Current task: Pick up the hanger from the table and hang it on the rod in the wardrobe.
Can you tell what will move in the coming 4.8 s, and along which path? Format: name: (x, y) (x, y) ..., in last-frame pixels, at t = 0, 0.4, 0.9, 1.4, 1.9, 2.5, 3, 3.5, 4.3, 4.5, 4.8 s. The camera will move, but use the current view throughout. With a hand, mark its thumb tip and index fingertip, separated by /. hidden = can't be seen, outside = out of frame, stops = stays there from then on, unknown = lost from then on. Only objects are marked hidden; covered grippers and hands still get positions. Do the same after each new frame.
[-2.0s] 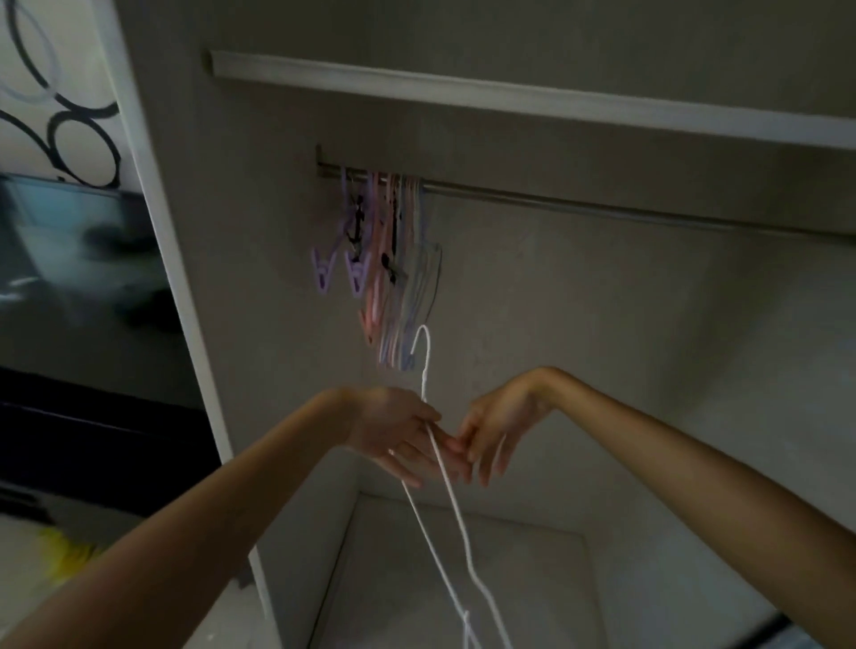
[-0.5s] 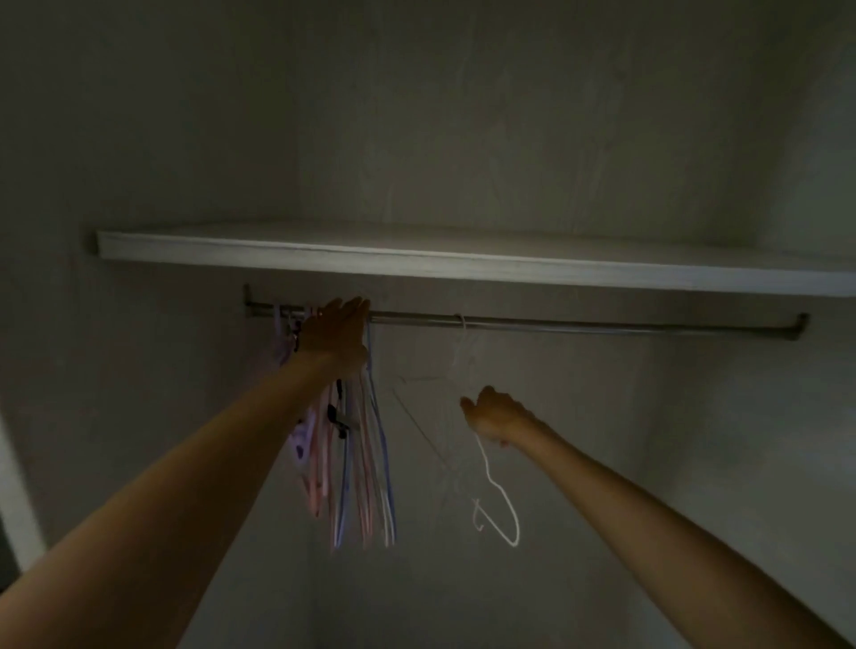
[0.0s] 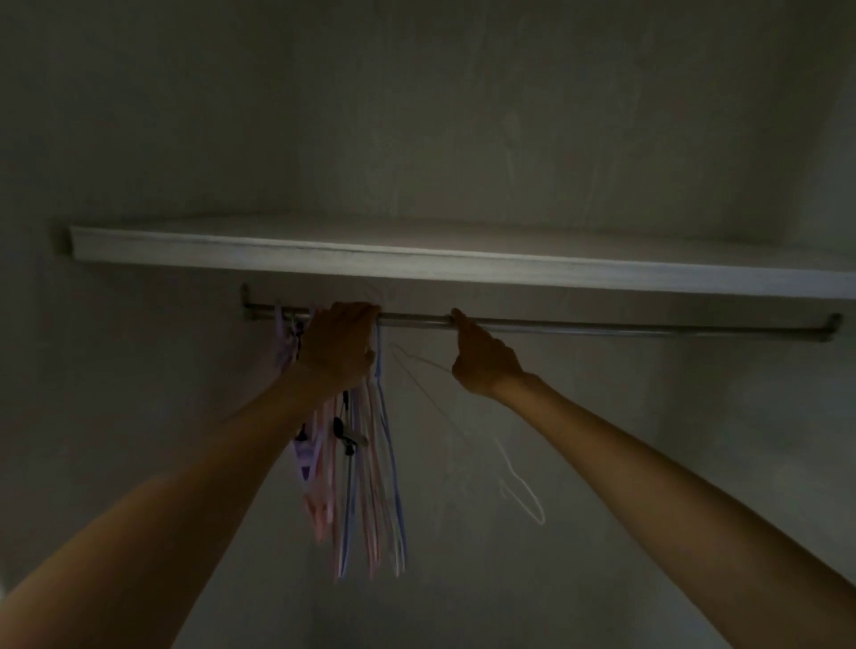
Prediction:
white wire hanger: (468, 422) (389, 439) (383, 449) (432, 480) hidden hidden hidden hidden hidden hidden hidden
left hand: (375, 346)/(375, 296) (377, 351)/(372, 299) (386, 370)/(387, 320) (543, 643)/(539, 599) outside outside outside outside outside outside outside
right hand: (457, 361)/(457, 305) (403, 360)/(399, 309) (449, 409)/(426, 389) outside outside outside outside outside outside outside outside

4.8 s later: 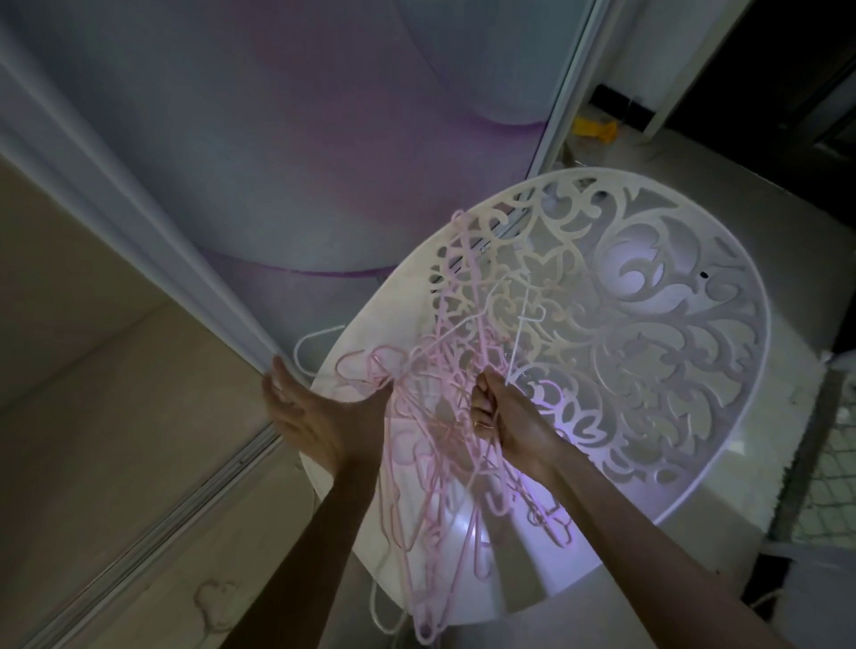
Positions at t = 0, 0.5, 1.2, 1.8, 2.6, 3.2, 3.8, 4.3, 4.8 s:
pink plastic hanger: (477, 348) (460, 378) hidden hidden hidden hidden hidden hidden hidden
white wire hanger: (350, 462) (222, 493) outside hidden hidden hidden hidden hidden hidden
left hand: (387, 373)/(287, 360) (277, 407)/(311, 379) unknown
right hand: (483, 371)/(492, 393) (488, 380)/(509, 414) unknown

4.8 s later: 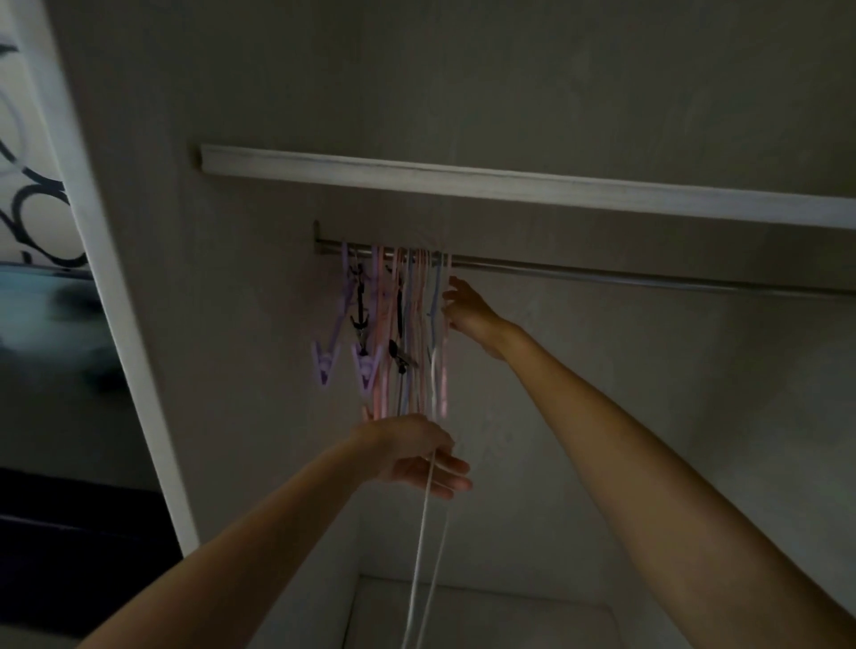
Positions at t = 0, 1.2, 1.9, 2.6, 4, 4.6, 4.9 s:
pink plastic hanger: (445, 337) (454, 345) (454, 345) (458, 355) (432, 344) stops
white wire hanger: (429, 508) (654, 550) (506, 395) (456, 377) (456, 426) hidden hidden
left hand: (453, 447)/(455, 456) (608, 427)/(617, 431) (434, 289)/(426, 259) (453, 268)/(457, 239) (533, 588)/(543, 570) outside outside
right hand: (446, 307)/(452, 279) (599, 477)/(598, 495) (494, 359)/(495, 364) (467, 315)/(461, 265) outside outside outside

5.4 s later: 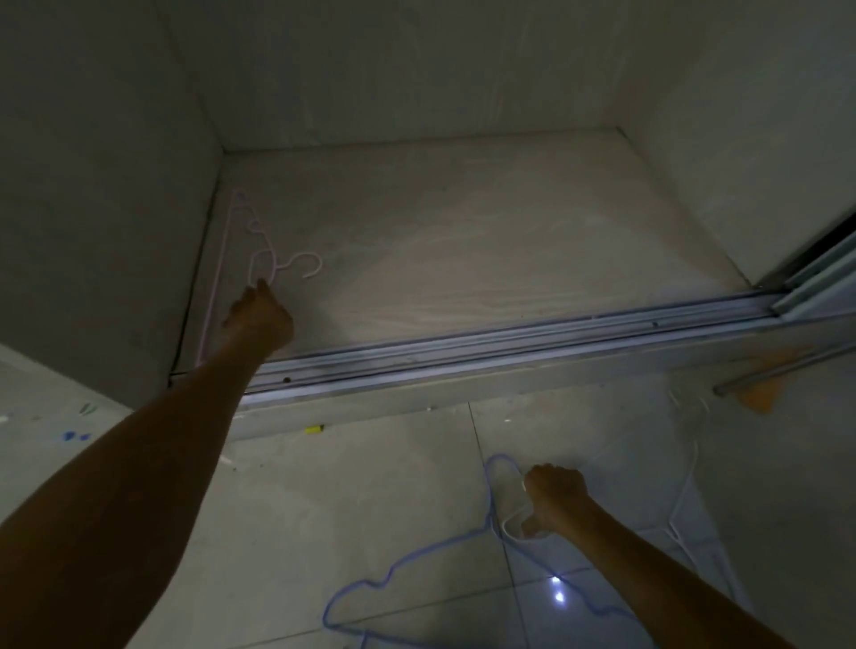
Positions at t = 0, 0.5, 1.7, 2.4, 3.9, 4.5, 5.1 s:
pink plastic hanger: (243, 274) (300, 321) outside hidden hidden hidden hidden
left hand: (275, 311)/(253, 280) (325, 337)/(315, 341) unknown
right hand: (524, 520)/(534, 486) (520, 553)/(528, 507) unknown

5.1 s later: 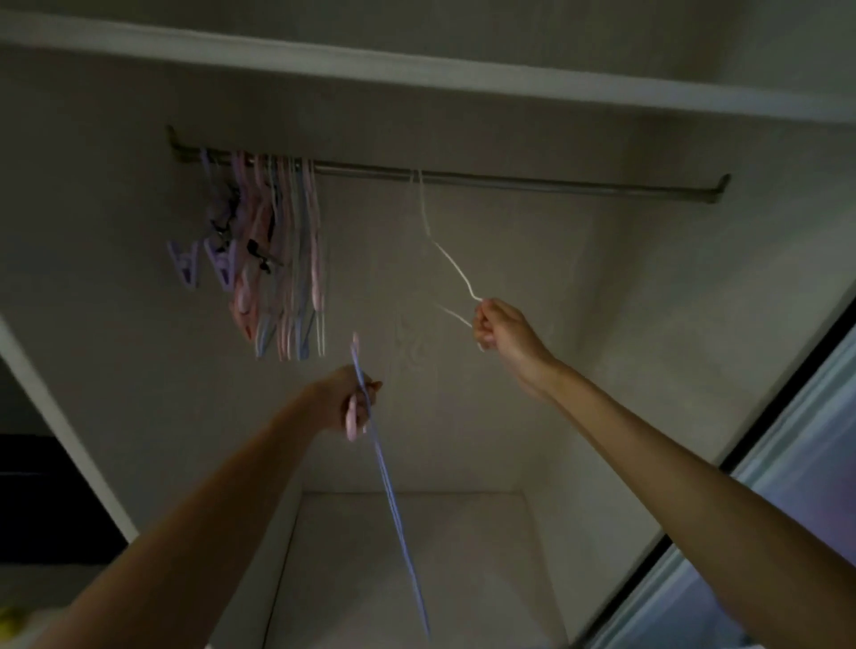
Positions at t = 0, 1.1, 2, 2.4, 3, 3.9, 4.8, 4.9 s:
white wire hanger: (448, 274) (315, 274) (315, 274) (315, 274) (315, 274) hidden hidden hidden
blue wire hanger: (388, 482) (349, 432) (330, 477) (421, 526) (523, 414) (417, 265) (341, 262) (323, 264)
pink plastic hanger: (353, 397) (338, 385) (320, 410) (371, 462) (366, 460) (343, 381) (313, 419) (319, 418)
left hand: (363, 381)/(374, 392) (344, 366)/(353, 373) (336, 395)/(338, 401) (389, 436)/(403, 440) (375, 427)/(383, 446) (352, 361)/(361, 372) (328, 386)/(333, 398) (327, 386)/(333, 397)
right hand: (484, 304)/(478, 320) (397, 215)/(407, 191) (378, 301)/(380, 307) (389, 489)/(384, 503) (508, 390)/(517, 401) (408, 214)/(408, 198) (342, 204)/(346, 158) (325, 206)/(330, 158)

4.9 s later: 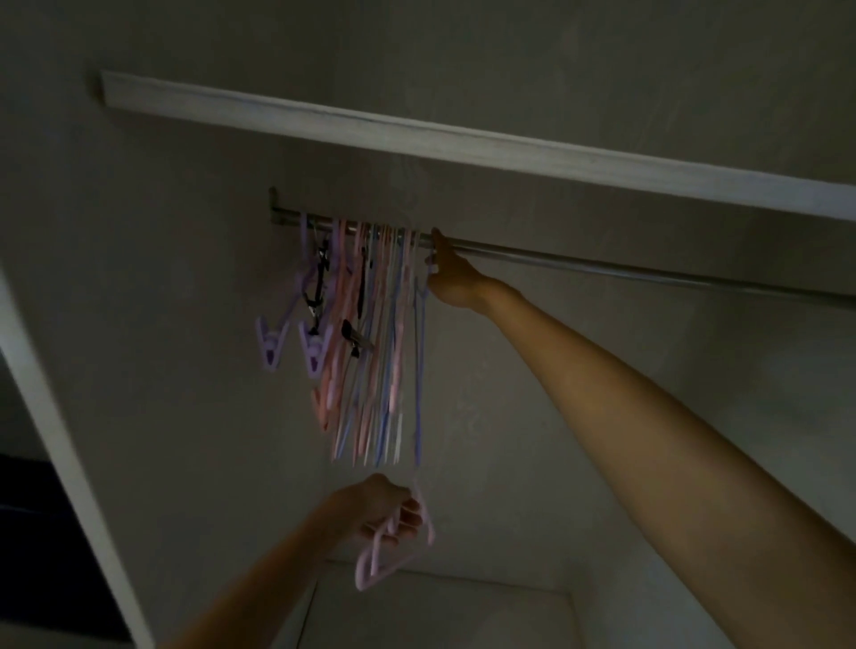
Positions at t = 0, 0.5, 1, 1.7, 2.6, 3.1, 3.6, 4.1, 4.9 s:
pink plastic hanger: (396, 538) (401, 567) (521, 599) (621, 418) (481, 346) (429, 337) (412, 340) hidden hidden
left hand: (405, 493)/(415, 513) (414, 546)/(421, 565) (554, 601)/(552, 606) (527, 370)/(540, 356) (479, 250)/(480, 215) (457, 248)/(460, 229) (428, 253)/(436, 217) (617, 466)/(627, 462) outside
right hand: (428, 283)/(436, 230) (499, 405)/(495, 401) (588, 595)/(570, 579) (593, 343)/(582, 349) (476, 294)/(498, 296) (435, 310)/(439, 289) (435, 311)/(431, 296) (689, 549)/(654, 530) outside

